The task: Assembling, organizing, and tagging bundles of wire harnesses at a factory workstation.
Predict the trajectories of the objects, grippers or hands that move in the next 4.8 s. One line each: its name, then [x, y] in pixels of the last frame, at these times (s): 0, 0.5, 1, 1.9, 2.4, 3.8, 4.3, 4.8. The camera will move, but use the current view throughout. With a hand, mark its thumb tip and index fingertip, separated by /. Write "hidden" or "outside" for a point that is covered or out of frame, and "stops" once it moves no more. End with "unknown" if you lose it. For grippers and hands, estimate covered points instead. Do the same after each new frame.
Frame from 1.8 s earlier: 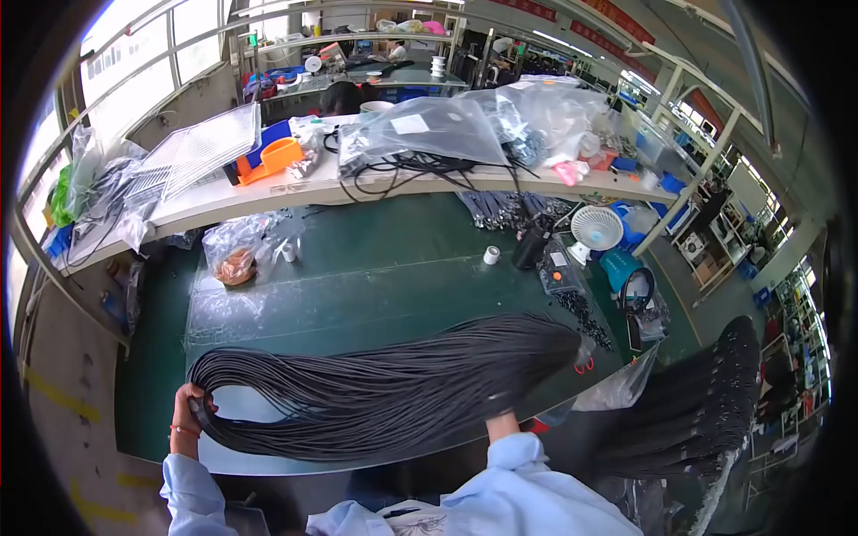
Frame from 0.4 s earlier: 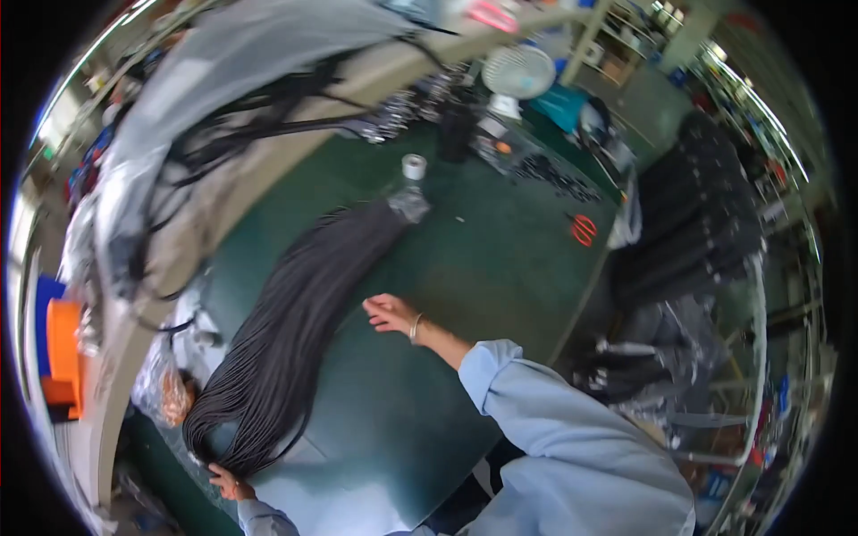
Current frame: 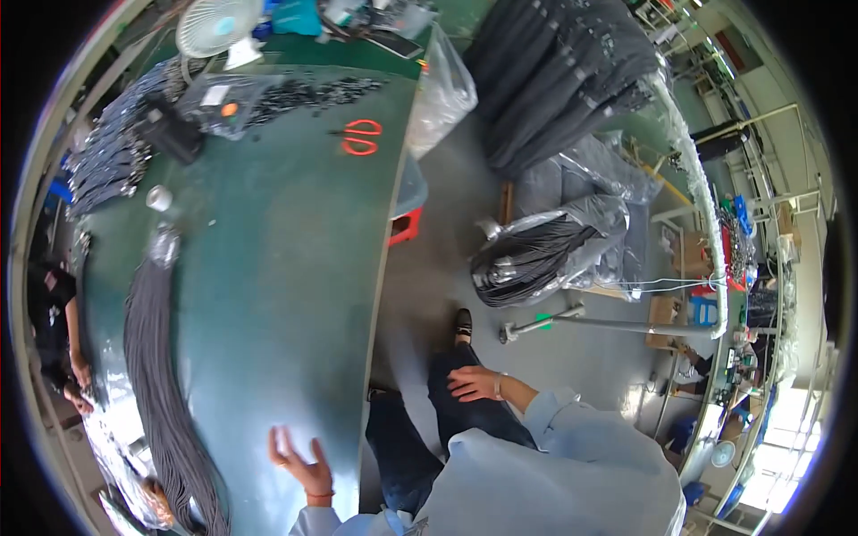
black cable bundle: [530, 257] [530, 257] [538, 254] [695, 227] [610, 356] [199, 413] [204, 357] [204, 357]
left hand: [308, 442]/[283, 427] [476, 325]/[463, 326] [477, 295]/[469, 299] [632, 317]/[623, 313] [629, 500]/[598, 481] [227, 513]/[220, 521] [277, 479]/[249, 473] [468, 327]/[463, 325]
right hand: [452, 373]/[449, 378] [511, 374]/[520, 360] [513, 367]/[519, 357] unknown

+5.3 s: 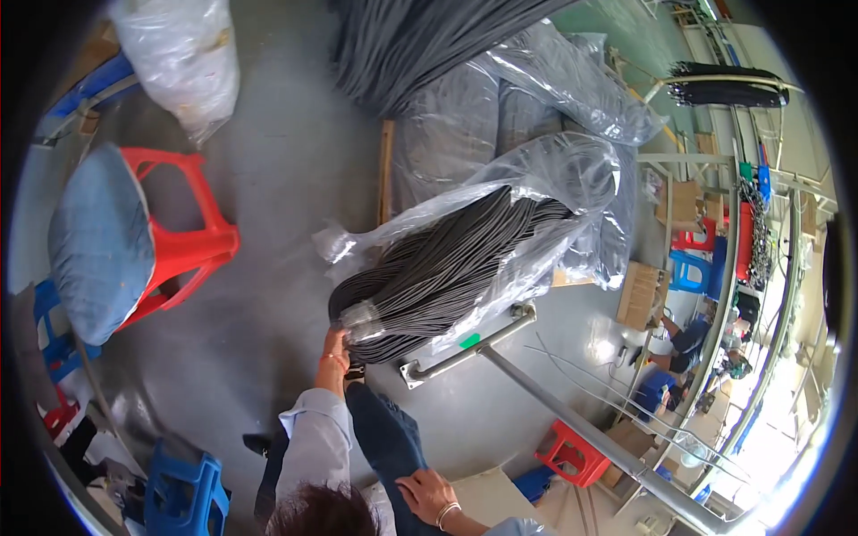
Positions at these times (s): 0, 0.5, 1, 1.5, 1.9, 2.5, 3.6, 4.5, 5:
black cable bundle: [436, 275] [471, 285] outside hidden hidden hidden hidden hidden hidden
left hand: [341, 325]/[342, 321] [383, 351]/[376, 351] outside unknown
right hand: [398, 487]/[398, 483] [382, 481]/[382, 476] unknown

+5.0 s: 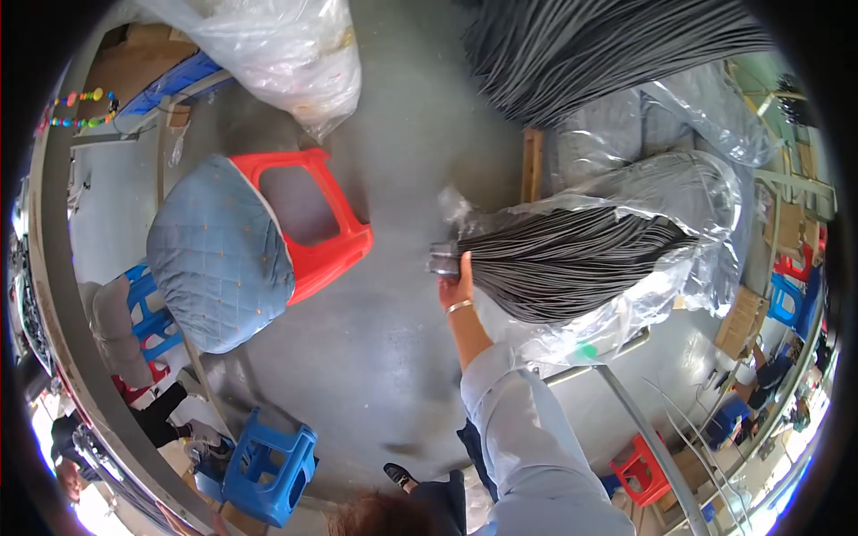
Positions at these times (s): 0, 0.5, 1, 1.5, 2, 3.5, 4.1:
black cable bundle: [563, 265] [627, 294] hidden outside hidden [163, 507] [163, 507]
black cable bundle: hidden [566, 291] [566, 291] [566, 291] [566, 291] [566, 291] [561, 246]
left hand: [224, 517]/[160, 508] [218, 501]/[171, 489] [222, 497]/[167, 487] [368, 516]/[393, 488] outside outside/[200, 521] outside
right hand: [473, 253]/[462, 251] [620, 349]/[597, 339] unknown

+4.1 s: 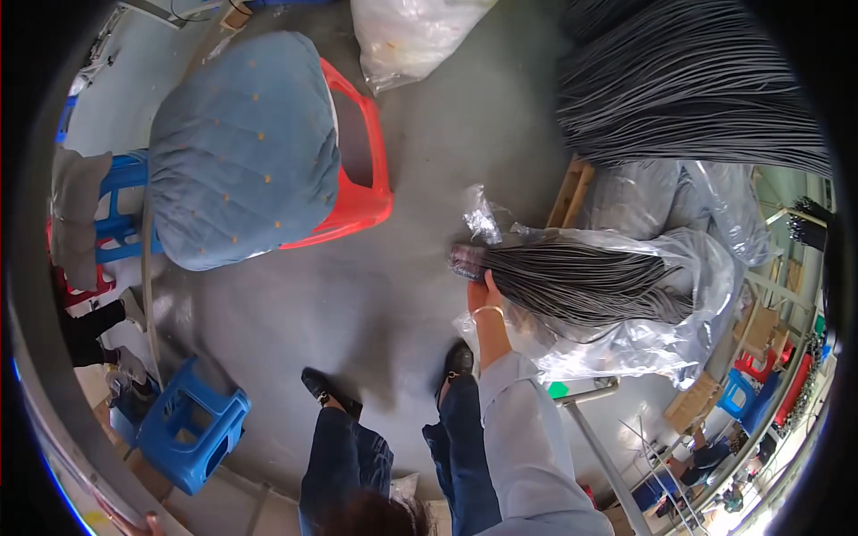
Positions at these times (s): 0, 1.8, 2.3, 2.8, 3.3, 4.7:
black cable bundle: [576, 281] outside hidden hidden [92, 428] [92, 428]
long clear plastic bag: [650, 308] [650, 308] [650, 308] [650, 308] [650, 308] [388, 304]
left hand: [155, 515]/[93, 491] [450, 454]/[471, 448] outside unknown

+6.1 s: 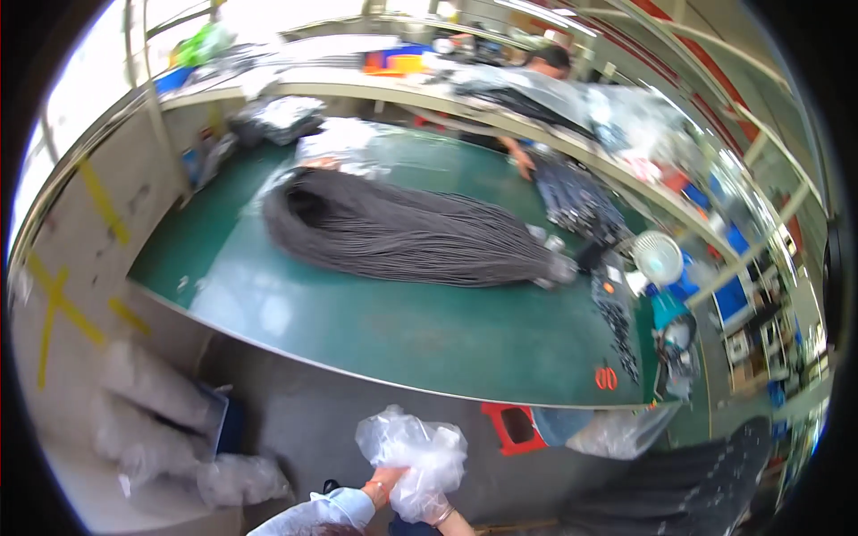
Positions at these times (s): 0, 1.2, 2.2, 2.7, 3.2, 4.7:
long clear plastic bag: [413, 456] [250, 394] [200, 500] hidden hidden hidden
clear plastic bag with label: [241, 480] [186, 495] [199, 502] [240, 476] [227, 444] hidden
left hand: [410, 468]/[411, 463] [138, 494]/[145, 501] [146, 514]/[148, 505] [160, 459]/[187, 441] [111, 493]/[113, 459] [164, 392]/[179, 394]
right hand: [406, 484]/[406, 472] [259, 404]/[260, 398] [219, 504]/[207, 502] [245, 518]/[248, 518] [255, 496]/[258, 492] [452, 530]/[455, 533]

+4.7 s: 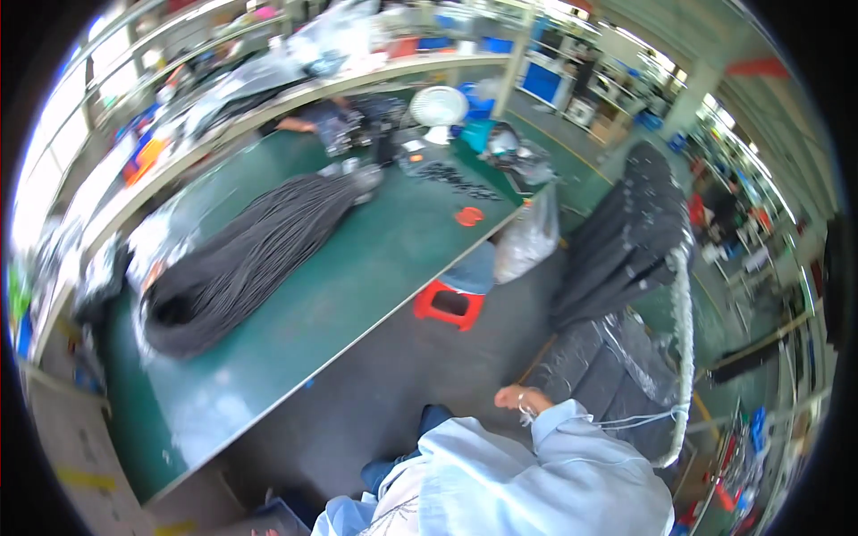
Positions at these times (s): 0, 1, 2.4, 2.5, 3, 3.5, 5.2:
wheeled rack with hanging cables: [637, 234] [671, 238] [623, 232] [620, 229] [643, 232] [696, 234] [701, 243]
left hand: [247, 532]/[255, 523] [369, 330]/[362, 290] [366, 332]/[377, 299] [366, 334]/[376, 300] [371, 337]/[375, 297] [579, 301]/[578, 284] [668, 297]/[663, 297]
right hand: [497, 405]/[501, 405] [687, 370]/[691, 373] [656, 360]/[660, 361] [655, 359]/[659, 360] [642, 353]/[648, 355] [620, 383]/[612, 376] [618, 411]/[611, 416]

